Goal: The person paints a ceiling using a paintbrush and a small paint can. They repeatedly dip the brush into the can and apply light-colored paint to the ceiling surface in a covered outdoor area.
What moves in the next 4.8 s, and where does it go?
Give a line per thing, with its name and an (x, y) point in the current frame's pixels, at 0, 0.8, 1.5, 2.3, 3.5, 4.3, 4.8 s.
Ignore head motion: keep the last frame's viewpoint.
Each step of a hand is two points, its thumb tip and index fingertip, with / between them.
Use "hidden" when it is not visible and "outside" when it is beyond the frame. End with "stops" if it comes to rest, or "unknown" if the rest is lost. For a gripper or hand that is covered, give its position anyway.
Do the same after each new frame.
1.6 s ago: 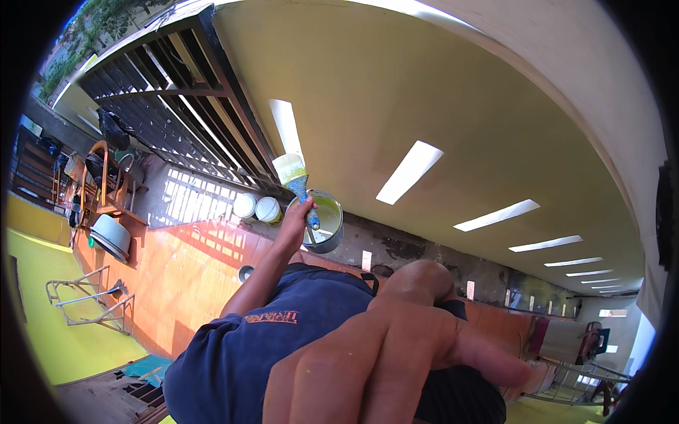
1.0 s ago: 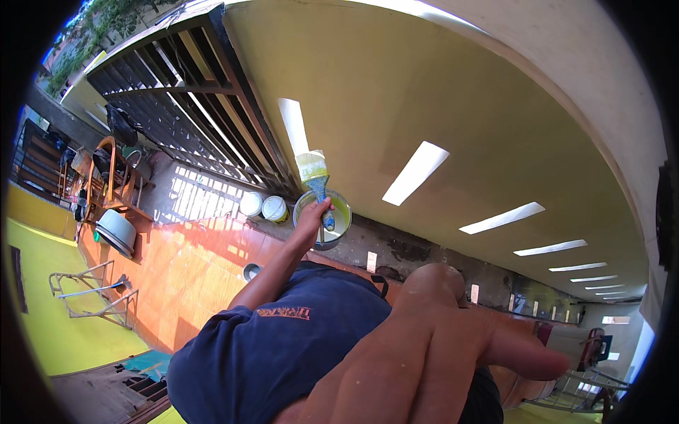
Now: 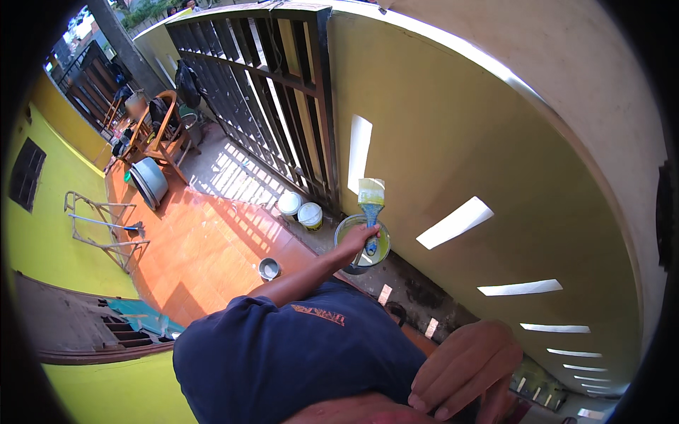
blue-handled paintbrush: (371, 210) (375, 215) (383, 213) (386, 209) (430, 254) hidden hidden
small paint can with strap handle: (362, 243) (367, 251) (380, 245) (382, 239) (376, 201) (375, 193) (378, 195)
left hand: (377, 225)/(378, 237) (380, 230)/(379, 242) (385, 228)/(383, 239) (389, 224)/(388, 235) (394, 194)/(402, 199) (396, 178)/(407, 188) (399, 181)/(410, 192)

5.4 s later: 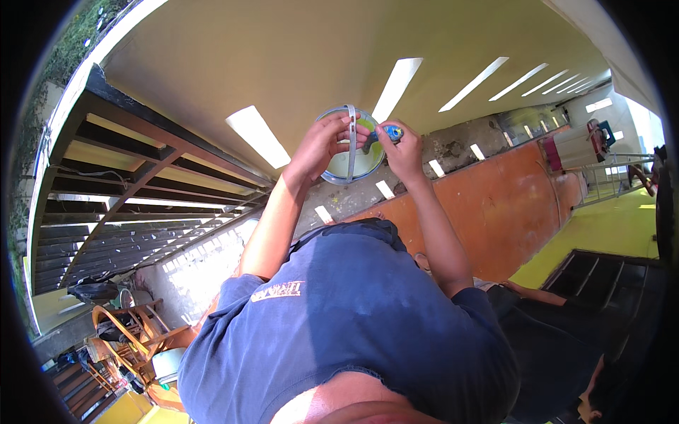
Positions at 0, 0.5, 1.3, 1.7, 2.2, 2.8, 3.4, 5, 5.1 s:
blue-handled paintbrush: (380, 136) (374, 150) (395, 148) (394, 86) (410, 18) (384, 64) (394, 64) (430, 1) (421, 22)
small paint can with strap handle: (349, 146) (350, 152) (345, 149) (313, 168) (285, 183) (289, 182) (294, 180) (308, 179) (307, 179)
left hand: (347, 118)/(361, 119) (348, 126)/(359, 124) (324, 132)/(333, 131) (297, 150)/(306, 151) (270, 165)/(282, 165) (272, 166)/(284, 167) (281, 165)/(292, 165) (295, 162)/(303, 162) (294, 162)/(302, 163)
right hand: (378, 131)/(380, 129) (377, 143)/(380, 142) (429, 154)/(422, 154) (421, 110)/(416, 106) (432, 50)/(428, 49) (407, 78)/(407, 78) (421, 71)/(418, 72) (466, 27)/(461, 30) (458, 42)/(454, 46)

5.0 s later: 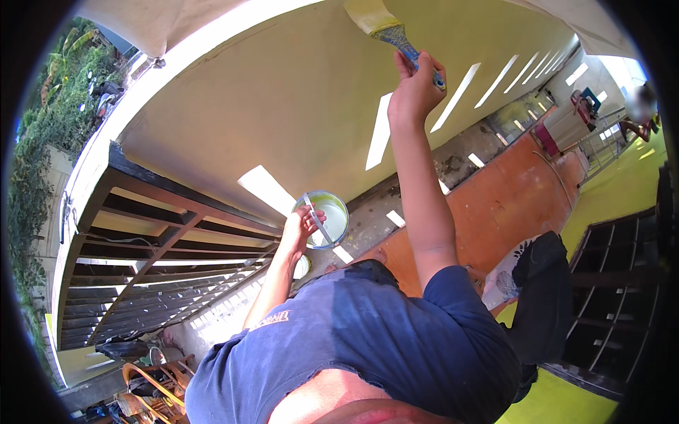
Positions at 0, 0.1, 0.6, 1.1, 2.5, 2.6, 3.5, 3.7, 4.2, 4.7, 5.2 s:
blue-handled paintbrush: (393, 36) (390, 58) (386, 28) (365, 44) (375, 83) (372, 90) (376, 89) (366, 149) (370, 93) (353, 144) (384, 44)
small paint can with strap handle: (321, 219) (321, 220) (311, 217) (308, 219) (302, 229) (303, 229) (314, 227) (315, 227) (309, 229) stops
left hand: (306, 206)/(314, 205) (305, 207)/(313, 206) (297, 204)/(306, 202) (295, 205)/(304, 204) (290, 220)/(297, 219) (289, 220)/(297, 220) (301, 219)/(308, 220) stops
right hand: (429, 52)/(426, 56) (425, 68)/(423, 73) (420, 53)/(418, 54) (396, 64)/(395, 66) (403, 107)/(399, 106) (399, 109)/(395, 109) (399, 105)/(397, 106) (380, 156)/(378, 157) (393, 102)/(390, 102) (369, 153)/(367, 156) (403, 57)/(403, 60)

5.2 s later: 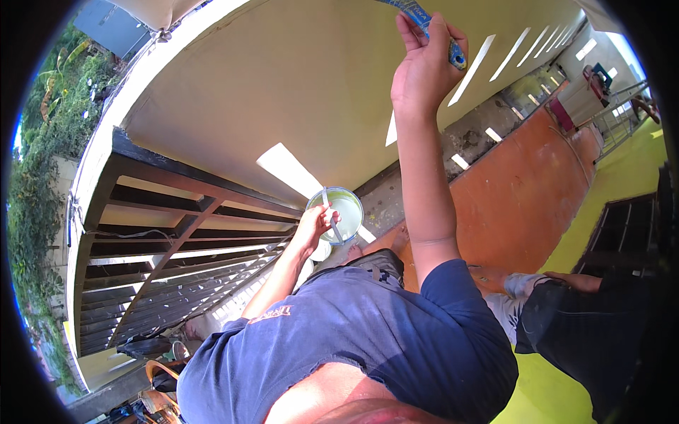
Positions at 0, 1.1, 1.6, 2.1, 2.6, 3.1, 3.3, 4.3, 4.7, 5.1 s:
blue-handled paintbrush: (414, 13) outside (387, 123) (412, 25) (404, 85) (405, 80) (399, 116) (378, 139) (384, 90) (378, 150)
small paint can with strap handle: (335, 215) (337, 216) (343, 214) (342, 213) (348, 205) (345, 210) (342, 210) (338, 214) (332, 222) (343, 216)
left hand: (324, 205)/(331, 206) (326, 205)/(333, 206) (330, 205)/(336, 206) (331, 202)/(337, 203) (336, 196)/(342, 197) (334, 201)/(340, 202) (329, 204)/(336, 204) (323, 208)/(329, 210) (322, 213)/(328, 213) (333, 205)/(338, 207)
right hand: (435, 26)/(434, 29) (454, 8)/(453, 12) (402, 123)/(402, 124) (443, 42)/(442, 46) (423, 87)/(424, 89) (424, 98)/(423, 98) (416, 126)/(416, 127) (389, 144)/(389, 145) (406, 107)/(406, 108) (389, 154)/(389, 155)

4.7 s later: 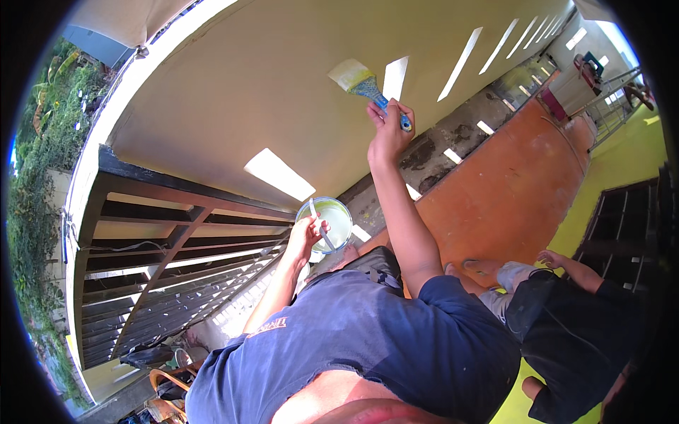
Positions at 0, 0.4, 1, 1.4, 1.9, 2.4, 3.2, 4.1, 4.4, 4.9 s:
blue-handled paintbrush: (368, 89) (367, 149) (454, 142) (449, 56) (448, 148) (443, 147) (417, 119) hidden hidden (418, 141)
small paint can with strap handle: (324, 225) (334, 218) (373, 189) (396, 175) (390, 197) (381, 212) (391, 185) (430, 170) (428, 169) (425, 163)
left hand: (313, 216)/(319, 216) (323, 208)/(329, 209) (358, 180)/(362, 182) (374, 171)/(379, 170) (382, 190)/(386, 190) (379, 206)/(381, 208) (384, 181)/(386, 183) (401, 156)/(404, 151) stops
right hand: (392, 105)/(392, 106) (378, 153)/(378, 154) (471, 145)/(467, 146) (477, 68)/(467, 66) (469, 154)/(464, 156) (466, 146)/(461, 150) (436, 105)/(431, 109) (393, 174)/(387, 172) (393, 174)/(389, 173) (417, 139)/(414, 138)

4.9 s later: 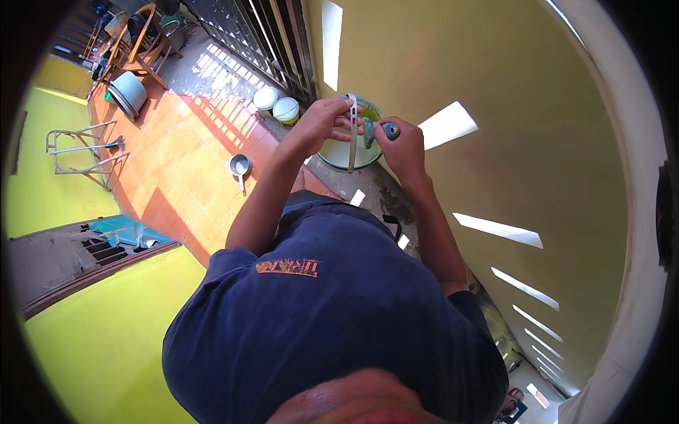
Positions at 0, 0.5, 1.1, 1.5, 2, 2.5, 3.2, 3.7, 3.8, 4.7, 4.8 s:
blue-handled paintbrush: (377, 131) (387, 143) (367, 132) (371, 143) (396, 173) (410, 176) (432, 87) outside outside outside outside
small paint can with strap handle: (349, 135) (358, 137) (352, 119) (354, 124) (377, 144) (385, 140) (331, 96) (305, 82) stops
left hand: (349, 101)/(360, 111) (359, 113)/(367, 120) (357, 101)/(364, 112) (364, 103)/(369, 116) (385, 121)/(388, 134) (384, 115)/(389, 125) (338, 80)/(344, 93) (316, 63)/(322, 75) stops
right hand: (376, 126)/(380, 129) (388, 138)/(393, 138) (372, 130)/(376, 132) (377, 143)/(379, 147) (411, 196)/(406, 194) (423, 203)/(417, 198) (424, 125)/(427, 121) (425, 12)/(433, 18) (416, 19)/(421, 24) (419, 6)/(429, 15) (435, 3)/(444, 14)

